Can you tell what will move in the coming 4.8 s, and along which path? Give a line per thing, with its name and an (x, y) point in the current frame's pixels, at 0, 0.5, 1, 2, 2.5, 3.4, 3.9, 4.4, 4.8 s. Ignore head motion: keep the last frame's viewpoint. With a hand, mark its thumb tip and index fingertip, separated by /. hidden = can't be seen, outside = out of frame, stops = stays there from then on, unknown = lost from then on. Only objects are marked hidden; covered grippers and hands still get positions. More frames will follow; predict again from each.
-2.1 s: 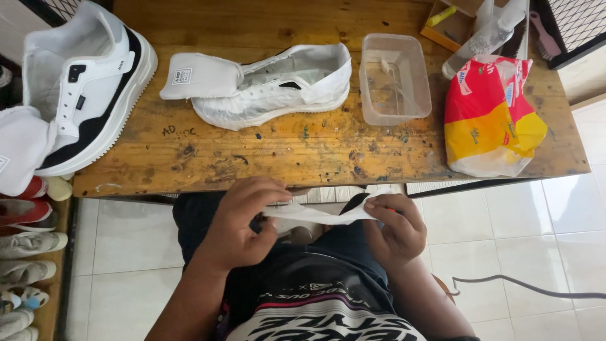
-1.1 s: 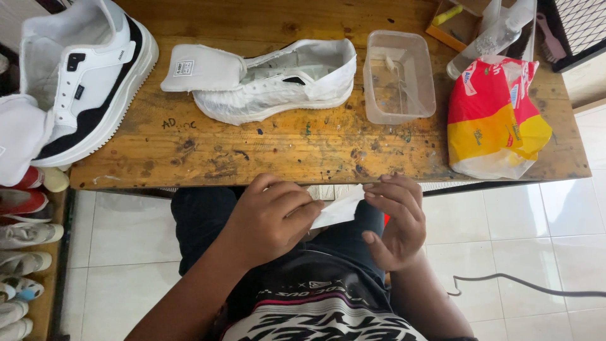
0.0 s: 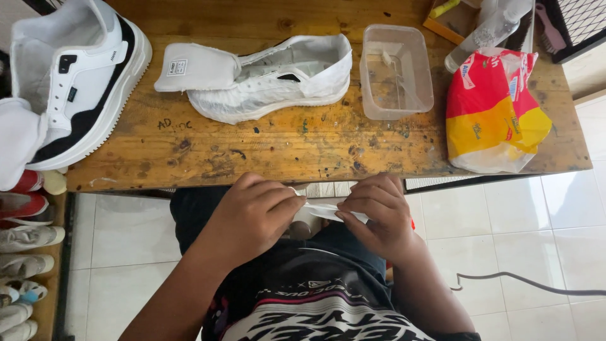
white tissue sheet: (322, 210) (320, 204) (334, 203) (362, 201) (328, 208) (342, 195) (329, 197) (321, 194) (322, 193)
left hand: (300, 205)/(300, 208) (275, 197)/(283, 187) (271, 193)/(276, 172) (313, 205)/(317, 198) (272, 180)/(281, 178) (295, 196)/(288, 188) (276, 179)/(269, 160) (300, 177)/(293, 161) (313, 184)/(304, 167)
right hand: (337, 210)/(338, 206) (363, 200)/(364, 198) (373, 194)/(377, 192) (383, 198)/(385, 195) (371, 202)/(375, 194) (389, 181)/(393, 175) (374, 191)/(380, 181) (342, 224)/(354, 204) (314, 225)/(320, 217)

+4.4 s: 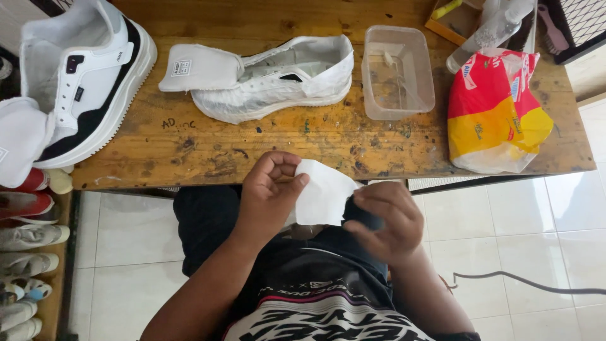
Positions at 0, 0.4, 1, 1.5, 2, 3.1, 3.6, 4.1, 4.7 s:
white tissue sheet: (322, 193) (323, 193) (322, 188) (324, 199) (332, 202) (322, 192) (320, 193) (321, 194) (325, 224)
left hand: (302, 176)/(295, 160) (314, 183)/(305, 166) (316, 190)/(305, 164) (312, 204)/(303, 169) (308, 204)/(304, 172) (306, 210)/(311, 170) (299, 208)/(305, 169) (299, 208)/(305, 168) (297, 202)/(304, 167)
right hand: (343, 223)/(355, 203) (315, 224)/(321, 215) (323, 218)/(319, 213) (339, 200)/(336, 204) (355, 189)/(356, 199) (318, 219)/(314, 209) (315, 226)/(313, 212) (311, 228)/(314, 213) (341, 227)/(337, 222)

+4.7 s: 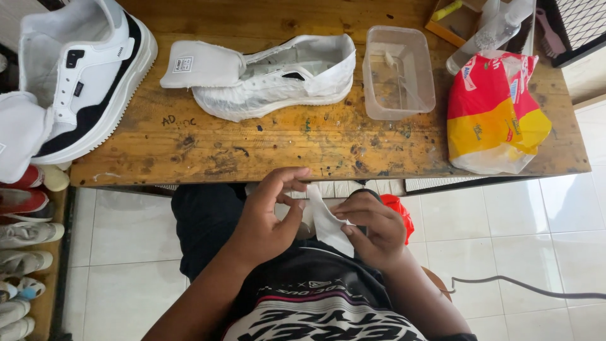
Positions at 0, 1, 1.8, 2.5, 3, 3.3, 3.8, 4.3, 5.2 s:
white tissue sheet: (327, 223) (328, 216) (322, 229) (329, 222) (330, 223) (328, 224) (336, 211) stops
left hand: (299, 200)/(306, 166) (313, 214)/(316, 199) (322, 207)/(328, 217) (326, 213)/(332, 221) (328, 217)/(334, 219) (328, 218)/(336, 216) (320, 214)/(326, 207) (317, 206)/(329, 209) (324, 211)/(328, 221)
right hand: (343, 226)/(338, 221) (349, 214)/(360, 195) (340, 219)/(344, 215) (333, 219)/(339, 206) (334, 220)/(341, 209) (336, 218)/(338, 213) (364, 202)/(367, 205) (351, 209)/(357, 187) (342, 213)/(349, 209)

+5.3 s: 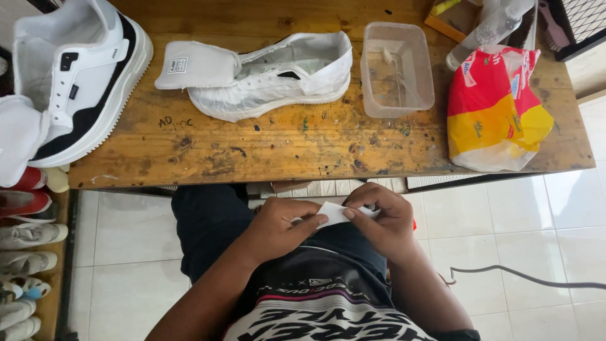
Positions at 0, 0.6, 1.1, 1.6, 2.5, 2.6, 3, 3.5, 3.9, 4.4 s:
white tissue sheet: (333, 213) (341, 213) (345, 222) (355, 214) (348, 214) (344, 219) (337, 206) (324, 213) (299, 183) (298, 138)
left hand: (324, 215)/(327, 219) (326, 216)/(331, 203) (322, 222)/(329, 217) (320, 223)/(328, 218) (333, 221)/(334, 189) (329, 212)/(330, 193) (319, 209)/(326, 209) (307, 210)/(314, 202) (259, 185)/(265, 176) (239, 135)/(244, 126)
right hand: (342, 211)/(348, 209) (354, 200)/(359, 200) (363, 191)/(366, 189) (388, 178)/(395, 178) (359, 193)/(365, 192) (353, 197)/(360, 193) (330, 214)/(336, 182) (326, 193)/(328, 190) (347, 157)/(349, 155) (354, 115)/(360, 117)

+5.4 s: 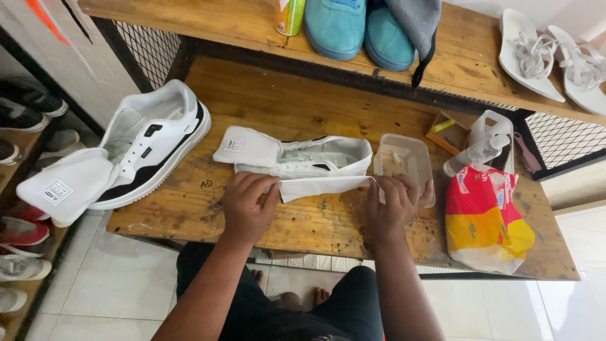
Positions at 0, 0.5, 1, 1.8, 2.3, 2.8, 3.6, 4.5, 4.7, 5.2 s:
left hand: (275, 182)/(280, 177) (275, 178)/(279, 174) (275, 175)/(279, 171) (276, 168)/(279, 167) (281, 167)/(274, 172) (282, 168)/(270, 181) (300, 190)/(300, 187) (297, 193)/(298, 192) (293, 193)/(296, 192) (292, 196)/(294, 195)
right hand: (372, 177)/(374, 180) (374, 171)/(376, 171) (372, 169)/(376, 170) (370, 170)/(373, 170) (372, 169)/(375, 171) (373, 169)/(388, 167) (338, 200)/(383, 174) (333, 191)/(378, 161) (350, 210)/(368, 189) (415, 193)/(420, 188)

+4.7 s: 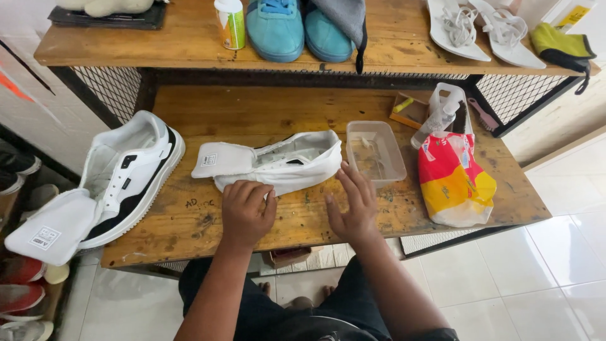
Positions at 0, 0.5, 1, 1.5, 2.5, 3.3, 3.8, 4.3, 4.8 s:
small brush with clear handle: (373, 155) (373, 155) (386, 160) (390, 154) (391, 155) (357, 178) (334, 180) (340, 176) (330, 182)
left hand: (271, 191)/(273, 189) (270, 194)/(272, 193) (213, 196)/(215, 195) (209, 194)/(194, 178) (216, 178)/(215, 182) (218, 183)/(216, 184) (221, 186)/(222, 189) stops
right hand: (326, 195)/(338, 172) (387, 170)/(391, 165) (402, 169)/(407, 166) (397, 179)/(407, 178) (400, 182)/(403, 181) (357, 208)/(351, 206) (322, 206)/(317, 205) (328, 202)/(320, 202) (330, 205)/(317, 203)

